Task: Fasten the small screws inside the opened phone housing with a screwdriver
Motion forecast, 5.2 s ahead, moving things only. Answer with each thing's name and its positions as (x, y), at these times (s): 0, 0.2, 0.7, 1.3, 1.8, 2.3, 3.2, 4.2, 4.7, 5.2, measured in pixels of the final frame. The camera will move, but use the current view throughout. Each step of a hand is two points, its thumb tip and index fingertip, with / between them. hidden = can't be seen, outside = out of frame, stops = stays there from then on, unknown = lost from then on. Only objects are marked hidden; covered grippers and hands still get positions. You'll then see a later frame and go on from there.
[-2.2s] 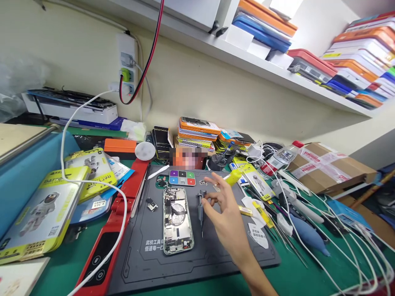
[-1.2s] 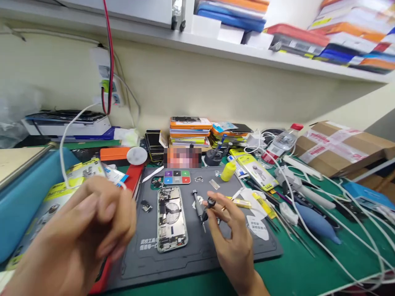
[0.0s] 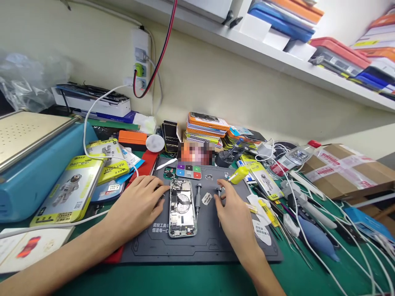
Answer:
gray precision screwdriver: (197, 199) (197, 199) (197, 201) (214, 197) (220, 201) (223, 200) (220, 202) stops
left hand: (161, 196)/(168, 189) (160, 195)/(166, 191) (164, 200)/(167, 196) (163, 200)/(163, 202) (163, 207)/(167, 205) (164, 204)/(165, 207) (157, 200)/(160, 208) (163, 201)/(158, 206) (160, 194)/(161, 200) (159, 194)/(162, 199)
right hand: (219, 194)/(217, 181) (213, 189)/(210, 177) (199, 192)/(194, 174) (217, 196)/(221, 180) (217, 202)/(231, 187) (218, 203)/(232, 186) (216, 206)/(226, 189) (220, 207)/(228, 191) (218, 206)/(221, 193) (218, 207)/(225, 191)

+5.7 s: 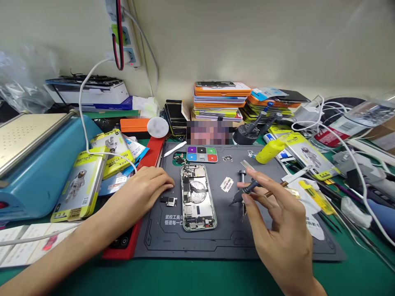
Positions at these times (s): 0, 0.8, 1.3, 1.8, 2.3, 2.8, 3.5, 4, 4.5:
gray precision screwdriver: (243, 193) (238, 200) (238, 202) (237, 204) (238, 202) (242, 202) (239, 201) (237, 205) (233, 213)
small black and silver phone component: (169, 201) (171, 201) (168, 203) (184, 217) (201, 219) (210, 221) (209, 220) (209, 221) hidden
white cigarette with gold filter: (293, 177) (280, 182) (280, 182) (279, 182) (280, 183) (282, 183) (282, 184) (284, 189) (283, 196)
left hand: (170, 183)/(173, 188) (167, 204)/(171, 197) (166, 203)/(169, 199) (184, 216)/(188, 210) (203, 223)/(206, 219) (207, 234)/(215, 228) (207, 245)/(214, 231) (212, 239)/(218, 225) (210, 246)/(215, 224)
right hand: (246, 198)/(254, 178) (241, 208)/(249, 186) (242, 208)/(246, 187) (242, 208)/(245, 187) (242, 205)/(246, 185) (244, 206)/(249, 185) (243, 204)/(248, 185) (243, 210)/(250, 192) (240, 219)/(246, 202)

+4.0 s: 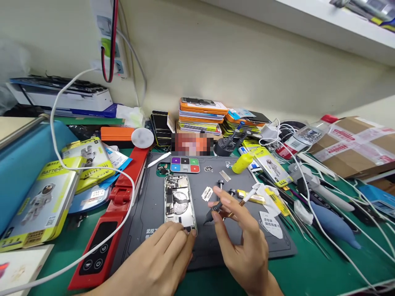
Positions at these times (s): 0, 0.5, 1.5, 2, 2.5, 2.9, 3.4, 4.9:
gray precision screwdriver: (213, 212) (210, 220) (151, 183) (160, 180) (219, 216) (213, 224) (208, 224) (206, 220)
white cigarette with gold filter: (248, 196) (247, 202) (175, 156) (188, 152) (257, 190) (252, 197) (246, 198) (238, 195)
left hand: (191, 248)/(197, 233) (189, 255)/(194, 232) (195, 258)/(188, 248) (192, 250)/(193, 237) (187, 243)/(193, 234) (191, 250)/(194, 237) (186, 242)/(192, 237) (185, 246)/(193, 232)
right hand: (218, 216)/(223, 200) (216, 225)/(219, 209) (160, 185)/(147, 165) (169, 182)/(164, 161) (234, 210)/(250, 190) (225, 222)/(242, 202) (217, 226)/(234, 204) (216, 219)/(228, 196)

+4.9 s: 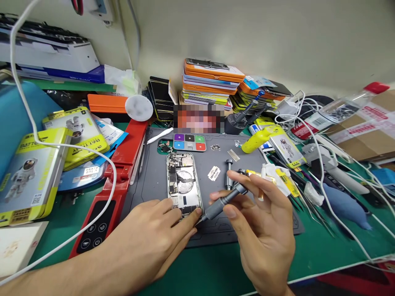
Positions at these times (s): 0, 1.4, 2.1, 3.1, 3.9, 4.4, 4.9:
gray precision screwdriver: (220, 204) (218, 206) (218, 205) (218, 206) (217, 206) (235, 193) (216, 192)
white cigarette with gold filter: (264, 177) hidden hidden hidden hidden (302, 185) (269, 185)
left hand: (192, 227)/(200, 212) (193, 227)/(200, 213) (194, 229)/(199, 214) (192, 228)/(200, 212) (192, 228)/(199, 212) (182, 227)/(199, 213) (179, 223)/(195, 219)
right hand: (231, 202)/(252, 178) (231, 201)/(251, 177) (230, 200)/(250, 175) (231, 200)/(250, 175) (230, 201)/(250, 176) (237, 197)/(284, 178) (219, 199)/(243, 181)

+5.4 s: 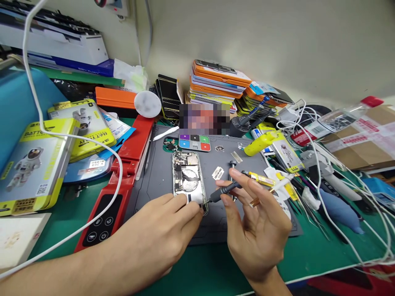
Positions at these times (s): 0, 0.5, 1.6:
gray precision screwdriver: (221, 192) (218, 197) (228, 208)
white cigarette with gold filter: (276, 187) (277, 201) hidden
left hand: (183, 224)/(197, 221) (187, 224)/(200, 219) (199, 219)/(202, 223)
right hand: (223, 199)/(248, 182) (221, 206)/(240, 197) (277, 204)/(284, 180)

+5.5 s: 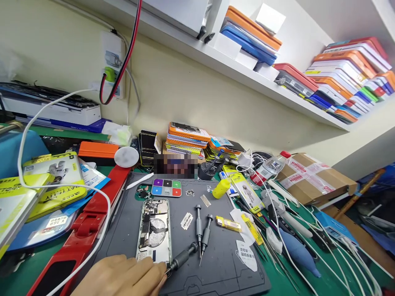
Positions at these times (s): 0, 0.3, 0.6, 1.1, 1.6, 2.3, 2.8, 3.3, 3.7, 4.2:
gray precision screwdriver: hidden (182, 251) (183, 243) (189, 244) (188, 247) (196, 256) (199, 237) (192, 247) (193, 244) (193, 243)
white cigarette with gold filter: hidden hidden hidden hidden (224, 228) (241, 256) (238, 237) (231, 247) (226, 240) (224, 235)

